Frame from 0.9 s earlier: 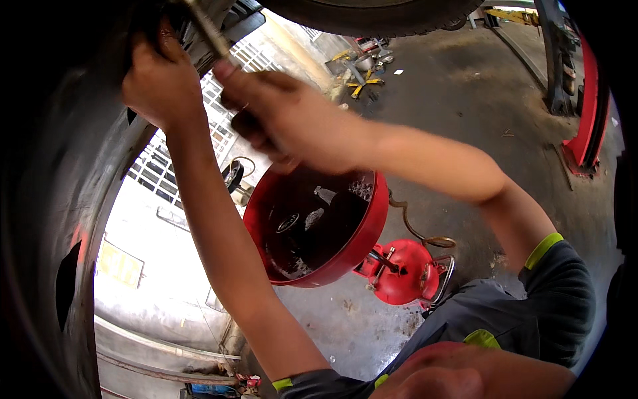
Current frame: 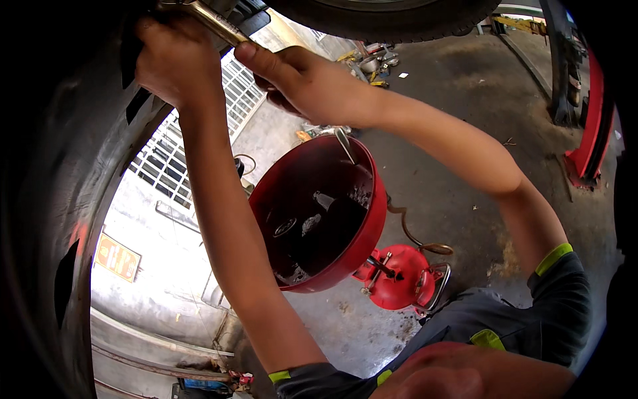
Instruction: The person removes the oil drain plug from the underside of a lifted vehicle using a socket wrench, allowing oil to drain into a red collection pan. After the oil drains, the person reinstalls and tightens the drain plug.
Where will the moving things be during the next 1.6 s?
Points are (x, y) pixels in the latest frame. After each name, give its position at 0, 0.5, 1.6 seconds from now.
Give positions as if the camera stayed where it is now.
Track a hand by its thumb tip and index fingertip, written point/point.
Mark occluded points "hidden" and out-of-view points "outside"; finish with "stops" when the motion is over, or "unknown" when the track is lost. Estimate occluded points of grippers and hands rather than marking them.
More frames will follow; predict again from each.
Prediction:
metal socket wrench: (231, 35) (163, 83) (159, 61)
right hand: (242, 59)/(284, 101) (166, 97)/(198, 174) (163, 83)/(163, 148)

